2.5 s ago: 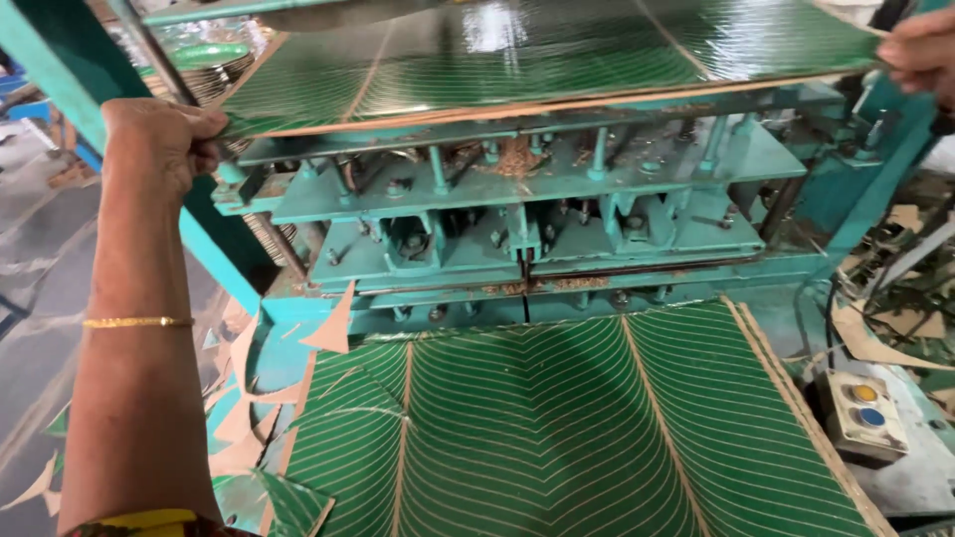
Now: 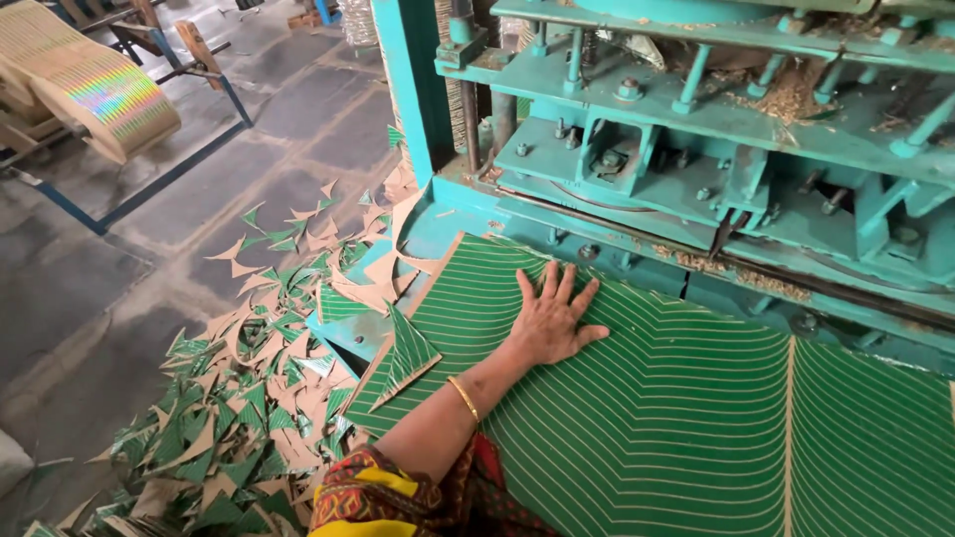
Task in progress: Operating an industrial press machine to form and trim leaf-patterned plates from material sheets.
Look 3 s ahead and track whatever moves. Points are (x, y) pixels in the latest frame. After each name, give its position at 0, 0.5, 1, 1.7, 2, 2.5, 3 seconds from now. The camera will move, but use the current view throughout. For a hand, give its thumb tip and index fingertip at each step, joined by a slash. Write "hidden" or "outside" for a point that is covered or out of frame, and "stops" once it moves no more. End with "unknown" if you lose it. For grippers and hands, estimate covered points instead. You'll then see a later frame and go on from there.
green and brown sheet trimming: hidden outside outside outside outside (898, 267) (458, 167)
left hand: (606, 330)/(592, 275) (607, 329)/(594, 277) (611, 326)/(599, 275) (776, 319)/(785, 257) (900, 311)/(926, 278) (817, 285)/(846, 266) (446, 194)/(433, 180)

